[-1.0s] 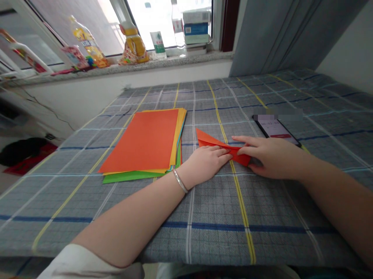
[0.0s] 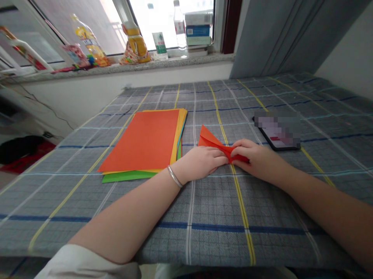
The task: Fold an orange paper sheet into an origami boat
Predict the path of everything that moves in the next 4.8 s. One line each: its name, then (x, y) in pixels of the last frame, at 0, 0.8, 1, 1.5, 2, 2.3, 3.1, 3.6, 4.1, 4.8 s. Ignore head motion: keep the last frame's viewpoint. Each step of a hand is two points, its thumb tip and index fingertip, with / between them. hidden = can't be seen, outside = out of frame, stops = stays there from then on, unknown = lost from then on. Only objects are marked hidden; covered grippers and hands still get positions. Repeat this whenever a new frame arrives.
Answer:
left hand: (223, 166)/(227, 164) (234, 166)/(239, 166) (233, 162)/(237, 162) (234, 164)/(233, 164) (230, 180)/(237, 165) (229, 178)/(236, 166) (223, 170)/(220, 169) (224, 156)/(224, 147) (213, 148)/(208, 145) (212, 148)/(200, 126)
right hand: (234, 160)/(233, 161) (246, 159)/(237, 155) (245, 160)/(238, 158) (236, 162)/(238, 162) (238, 162)/(234, 160) (239, 162)/(234, 160) (244, 166)/(235, 162) (243, 166)/(229, 159) (233, 160)/(232, 158) (228, 161)/(238, 164)

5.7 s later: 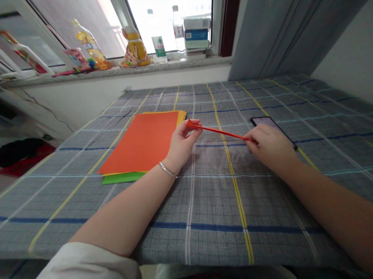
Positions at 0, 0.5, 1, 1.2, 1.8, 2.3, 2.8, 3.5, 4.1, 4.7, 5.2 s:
folded orange paper: (220, 132) (218, 144) (220, 144) (219, 145) (217, 144) (216, 144) (216, 143) (221, 143) (232, 139) stops
left hand: (201, 129)/(199, 123) (199, 143)/(205, 144) (199, 154)/(203, 146) (198, 155)/(202, 151) (231, 174)/(235, 158) (233, 177)/(240, 158) (234, 177)/(237, 158) (218, 157)/(223, 152) (225, 172)/(222, 166) (222, 171)/(217, 170) (223, 168)/(218, 163)
right hand: (248, 139)/(244, 142) (247, 146)/(241, 148) (241, 147)/(241, 140) (241, 145)/(241, 138) (240, 153)/(242, 150) (240, 154)/(244, 155) (243, 154)/(246, 157) (242, 158)/(231, 160) (227, 164)/(229, 166) stops

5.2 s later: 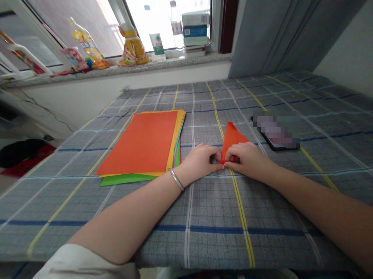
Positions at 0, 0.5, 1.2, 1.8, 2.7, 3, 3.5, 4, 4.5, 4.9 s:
left hand: (223, 168)/(219, 163) (219, 165)/(224, 163) (225, 168)/(220, 165) (217, 165)/(224, 157) (224, 166)/(222, 158) (223, 166)/(224, 156) (223, 166)/(227, 156) (225, 169)/(226, 167) (219, 169)/(219, 171) (220, 155)/(221, 150)
right hand: (226, 163)/(230, 163) (231, 160)/(232, 158) (227, 163)/(234, 158) (237, 158)/(236, 157) (230, 162)/(229, 156) (229, 162)/(226, 151) (234, 160)/(229, 147) (235, 159)/(229, 147) (238, 158)/(228, 144) (235, 153)/(239, 132)

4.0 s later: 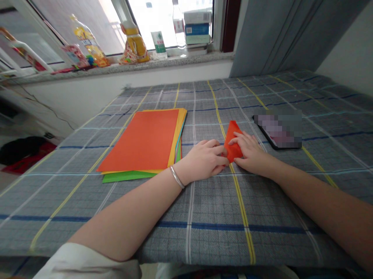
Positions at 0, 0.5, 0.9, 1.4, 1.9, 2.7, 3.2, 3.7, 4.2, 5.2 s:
folded orange paper: (233, 144) (233, 144) (233, 143) (233, 140) (235, 141) (231, 149) (231, 146) (223, 147) (222, 149) (225, 150)
left hand: (226, 167)/(226, 166) (220, 168)/(220, 170) (221, 154)/(222, 148) (225, 162)/(220, 150) (237, 159)/(232, 154) (229, 158)/(233, 130) (217, 142)/(232, 132) (208, 142)/(218, 133) (203, 148)/(211, 138) (220, 159)/(219, 143)
right hand: (236, 158)/(230, 146) (238, 157)/(229, 143) (236, 152)/(239, 131) (237, 145)/(237, 123) (228, 145)/(234, 119) (231, 148)/(232, 120) (240, 141)/(227, 124) (237, 141)/(226, 134) (240, 147)/(226, 141) (238, 147)/(229, 140)

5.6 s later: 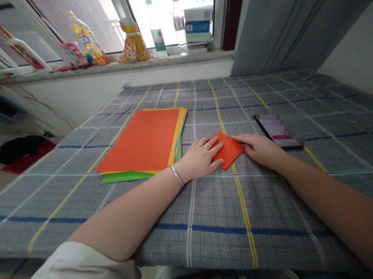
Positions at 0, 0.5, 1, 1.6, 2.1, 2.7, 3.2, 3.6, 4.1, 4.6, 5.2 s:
folded orange paper: (227, 150) (227, 151) (225, 150) (226, 151) (223, 150) (224, 148) (220, 151) (223, 158) (222, 159) (219, 155) (217, 147)
left hand: (223, 161)/(223, 144) (226, 159)/(226, 143) (225, 158)/(221, 141) (225, 159)/(220, 141) (220, 153)/(216, 138) (210, 143)/(209, 141) (212, 139)/(213, 140) (218, 135)/(215, 141) (216, 137)/(213, 141) (212, 133)/(208, 138) (205, 130)/(203, 135)
right hand: (245, 144)/(229, 139) (235, 146)/(224, 139) (235, 151)/(225, 143) (224, 142)/(217, 135) (227, 142)/(222, 134) (231, 140)/(231, 141) (223, 138)/(227, 143) (220, 139)/(223, 143) (219, 141)/(227, 145) (220, 138)/(227, 147) (224, 131)/(235, 142)

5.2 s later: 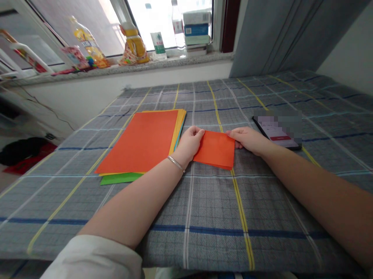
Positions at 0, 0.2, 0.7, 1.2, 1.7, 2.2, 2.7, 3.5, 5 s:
folded orange paper: (216, 149) (220, 148) (213, 139) (222, 141) (217, 129) (218, 129) (219, 129) (225, 144) (221, 149)
left hand: (203, 131)/(202, 136) (209, 138)/(206, 136) (201, 133)/(199, 134) (215, 152)/(213, 137) (216, 142)/(213, 133) (219, 148)/(219, 146) (211, 143)/(213, 143) (206, 141)/(206, 148) (221, 158)/(216, 138)
right hand: (223, 132)/(233, 143) (223, 131)/(232, 141) (226, 135)/(224, 139) (230, 133)/(230, 127) (222, 143)/(223, 140) (220, 145)/(224, 143) (224, 143)/(229, 145) (234, 130)/(236, 135) (220, 160)/(220, 137)

